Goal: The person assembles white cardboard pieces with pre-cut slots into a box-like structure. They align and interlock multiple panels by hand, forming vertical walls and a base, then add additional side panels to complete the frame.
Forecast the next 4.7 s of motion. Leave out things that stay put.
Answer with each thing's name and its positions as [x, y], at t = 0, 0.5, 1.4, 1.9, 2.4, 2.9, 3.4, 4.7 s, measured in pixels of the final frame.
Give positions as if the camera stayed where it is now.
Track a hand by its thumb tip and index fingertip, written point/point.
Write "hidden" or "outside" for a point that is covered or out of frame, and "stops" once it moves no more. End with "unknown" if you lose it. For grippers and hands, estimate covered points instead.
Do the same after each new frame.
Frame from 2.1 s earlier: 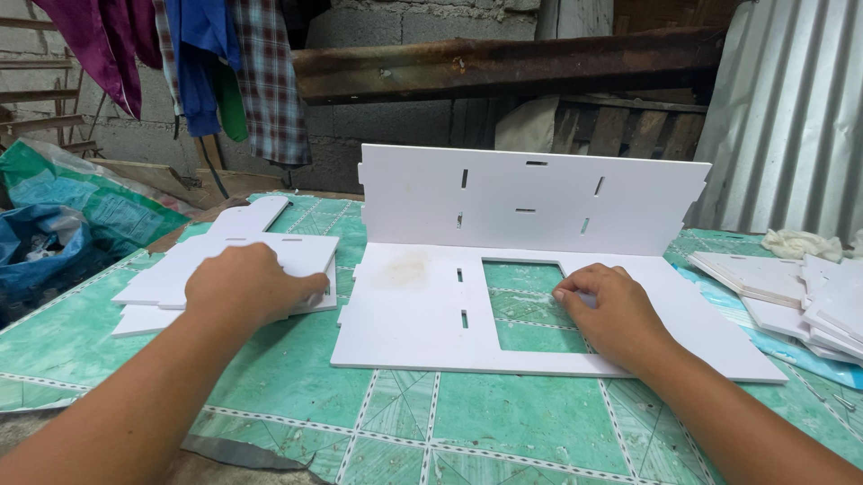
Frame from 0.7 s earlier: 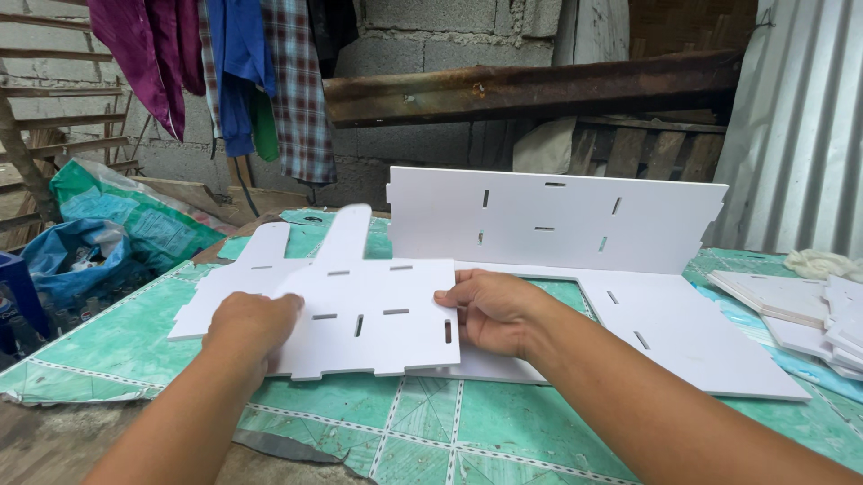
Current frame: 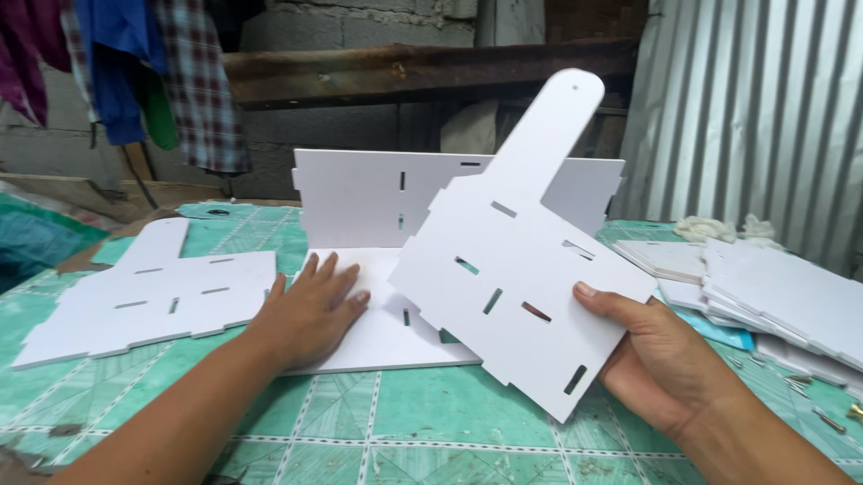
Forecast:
white L-shaped base and back panel assembly: [456, 251] [438, 251] [403, 280] stops
white slotted panel with rounded arm: [512, 263] [550, 259] [482, 242] [471, 241] [467, 243] [466, 244] [469, 242] [465, 253]
left hand: [366, 300]/[355, 268] [393, 314]/[368, 282] [345, 232]/[322, 237] [347, 230]/[339, 239] [345, 218]/[342, 237] [341, 216]/[339, 238] [345, 214]/[335, 237] [356, 215]/[336, 237]
right hand: [584, 287]/[569, 279] [616, 275]/[605, 272] [523, 259]/[519, 250] [509, 270]/[507, 260] [501, 269]/[504, 262] [492, 274]/[495, 286] [495, 275]/[498, 278] [486, 249]/[487, 224]

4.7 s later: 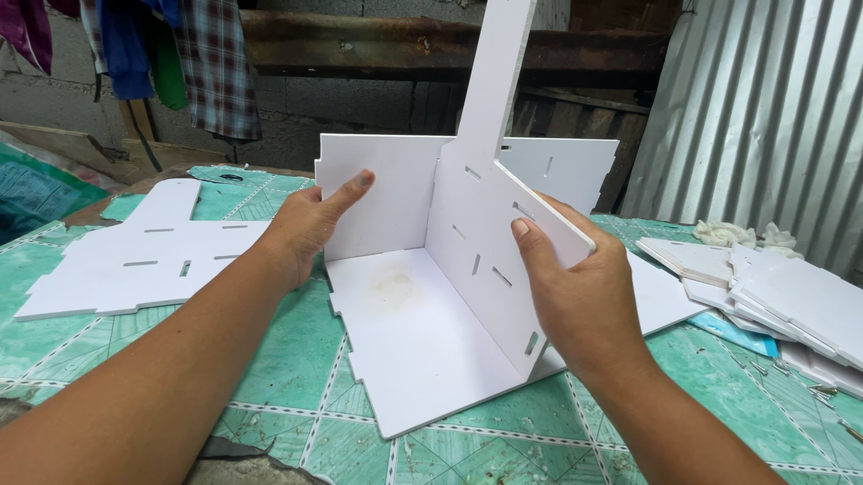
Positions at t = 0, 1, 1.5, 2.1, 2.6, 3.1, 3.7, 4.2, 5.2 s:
white L-shaped base and back panel assembly: [413, 256] [412, 251] [411, 249] [472, 223] [458, 226] stops
white slotted panel with rounded arm: [485, 229] [481, 223] [471, 221] [425, 205] [413, 212] [388, 207] [391, 204] [403, 199] [403, 199]
left hand: [373, 180]/[348, 203] [366, 198]/[333, 214] [354, 187]/[328, 206] [357, 206]/[289, 169] [388, 259]/[351, 233] [368, 255]/[347, 229] [366, 243]/[349, 221] [345, 188]/[350, 214] [313, 228]/[307, 239]
right hand: [515, 224]/[515, 198] [479, 299]/[500, 313] [464, 294]/[478, 303] [546, 239]/[541, 245] [575, 206]/[607, 207] [594, 189]/[593, 212] [592, 193]/[617, 211] [599, 222]/[602, 257] [538, 293]/[536, 287]

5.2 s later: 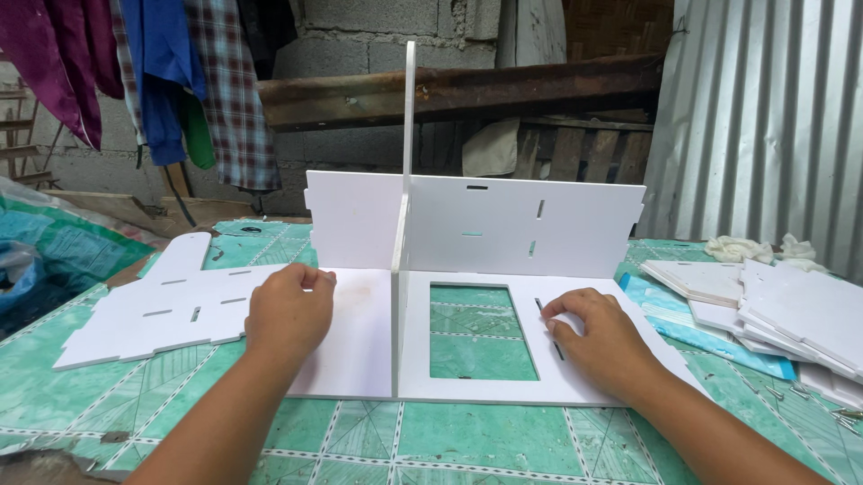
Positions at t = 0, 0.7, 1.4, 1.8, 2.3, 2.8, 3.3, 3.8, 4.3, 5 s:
white slotted panel with rounded arm: [183, 300] [183, 300] [183, 300] [176, 298] [172, 287] [211, 152] [390, 132] [451, 151] [618, 253] [638, 275]
left hand: [325, 279]/[320, 289] [337, 284]/[297, 290] [257, 309]/[181, 294] [218, 320]/[104, 326] [113, 304]/[28, 309] [102, 222]/[112, 217] [252, 140]/[280, 131] [299, 115]/[329, 108] [509, 180]/[508, 181] [538, 359]/[522, 321]
right hand: [547, 325]/[545, 319] [527, 317]/[528, 309] [507, 333]/[508, 326] [508, 332]/[509, 325] [506, 334]/[508, 326] [502, 311]/[502, 310] [570, 168]/[503, 195] [548, 205]/[511, 203] [666, 291]/[625, 282] [694, 298]/[683, 284]

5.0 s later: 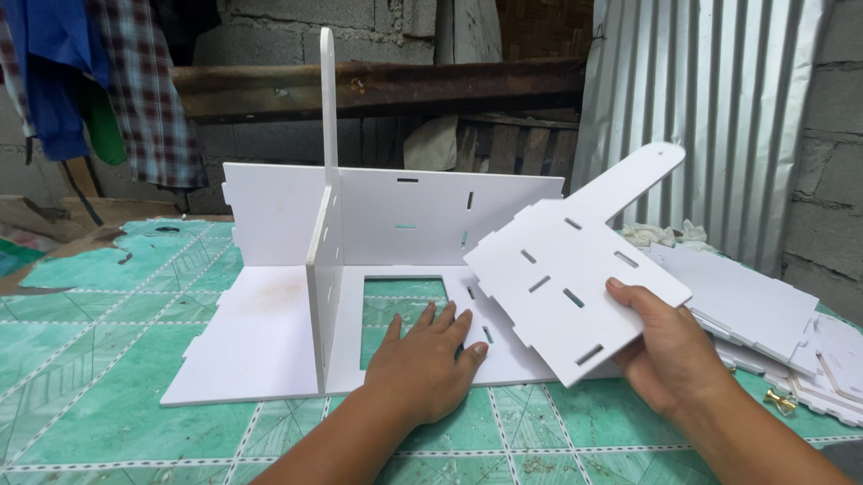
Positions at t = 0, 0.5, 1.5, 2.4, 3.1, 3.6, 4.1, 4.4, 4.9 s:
white slotted panel with rounded arm: [566, 263] [526, 253] [508, 246] stops
left hand: [479, 348]/[465, 312] [481, 346]/[468, 303] [485, 345]/[473, 305] [487, 347]/[475, 305] [486, 343]/[474, 302] [489, 342]/[476, 302] [509, 275]/[471, 272] [562, 321]/[470, 263] [541, 336]/[482, 272]
right hand: [617, 282]/[610, 270] [545, 274]/[547, 270] [522, 270]/[526, 274] [516, 269]/[529, 270] [515, 266]/[531, 267] [512, 272]/[526, 271] [512, 287]/[528, 277] [557, 347]/[528, 296] [506, 179]/[496, 160]

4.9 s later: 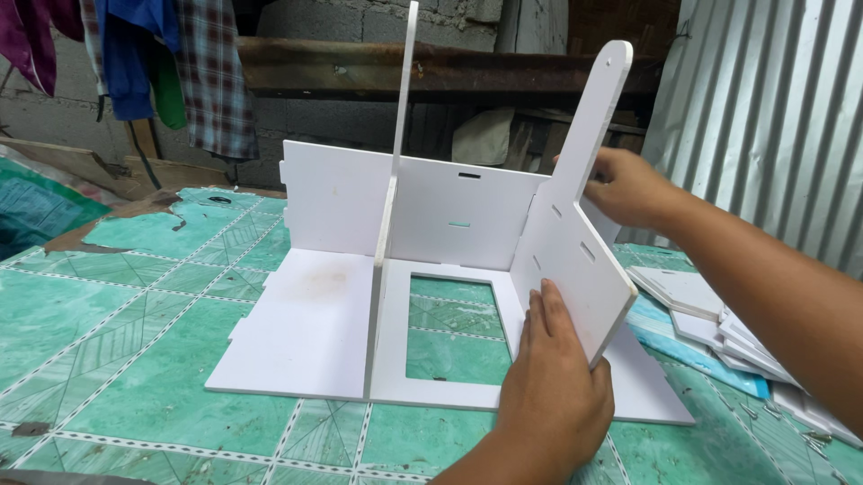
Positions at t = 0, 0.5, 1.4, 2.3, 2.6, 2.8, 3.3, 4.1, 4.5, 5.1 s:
white L-shaped base and back panel assembly: [453, 265] [453, 265] [453, 265] [453, 265] [453, 265] [453, 265] [453, 265] [450, 266] [454, 265] [444, 250]
white slotted panel with rounded arm: [384, 238] [384, 238] [384, 238] [384, 238] [384, 238] [384, 238] [384, 238] [360, 239] [364, 238] [352, 201]
white slotted panel with rounded arm: [562, 256] [564, 262] [561, 258] [558, 255] [561, 259] [559, 260] [552, 260] [549, 269] [551, 263] [481, 245]
left hand: [596, 362]/[538, 284] [595, 359]/[537, 287] [584, 348]/[534, 287] [572, 339]/[533, 278] [573, 363]/[531, 288] [572, 367]/[528, 291] [598, 450]/[502, 335] [574, 455]/[491, 362] [586, 445]/[508, 351] [441, 405]/[414, 303]
right hand: [570, 187]/[561, 165] [539, 189]/[538, 195] [531, 182]/[530, 190] [538, 175]/[533, 189] [538, 150]/[537, 181] [538, 156]/[537, 180] [614, 226]/[613, 244] [584, 261]/[576, 253] [590, 252]/[588, 249] [576, 256]/[570, 257]

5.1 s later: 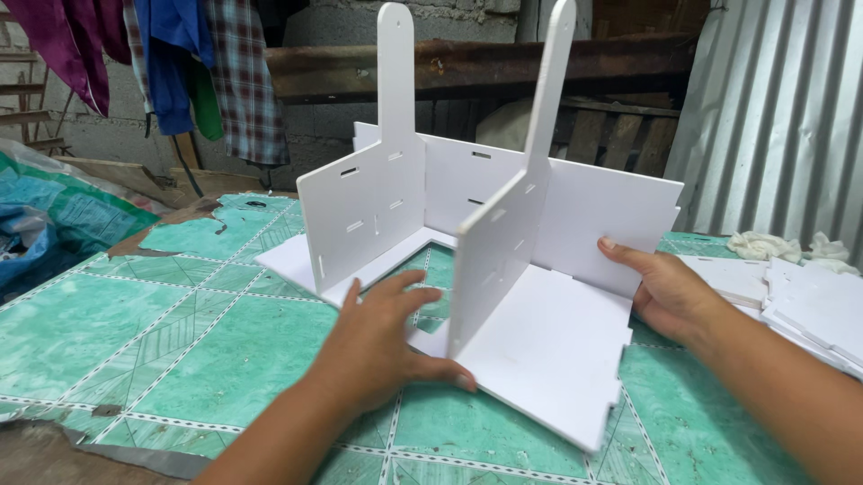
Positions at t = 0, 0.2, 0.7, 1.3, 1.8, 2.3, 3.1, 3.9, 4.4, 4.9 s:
white L-shaped base and back panel assembly: [465, 242] [503, 260] [492, 246] [491, 251] [495, 249] [509, 252] [487, 249] [460, 237] [442, 235] [449, 241]
white slotted panel with rounded arm: [371, 195] [391, 178] [405, 156] [400, 164] [400, 171] [410, 172] [390, 172] [371, 191] [368, 215] [382, 221]
white slotted panel with rounded arm: [503, 236] [482, 225] [465, 219] [458, 222] [483, 218] [507, 233] [487, 230] [505, 234] [535, 225] [547, 230]
left hand: [469, 395]/[437, 295] [414, 355]/[376, 280] [557, 383]/[518, 312] [553, 384]/[527, 348] [451, 282]/[420, 321] [381, 328]/[351, 258] [389, 330]/[374, 260] [446, 357]/[448, 335] [519, 358]/[515, 330] [516, 362]/[489, 344]
right hand: [602, 242]/[597, 244] [600, 256]/[603, 259] [588, 258]/[579, 272] [583, 264]/[579, 273] [673, 224]/[605, 263] [598, 201]/[579, 214] [646, 235]/[618, 244] [630, 259]/[629, 254] [600, 239]/[593, 225] [528, 307]/[558, 302]

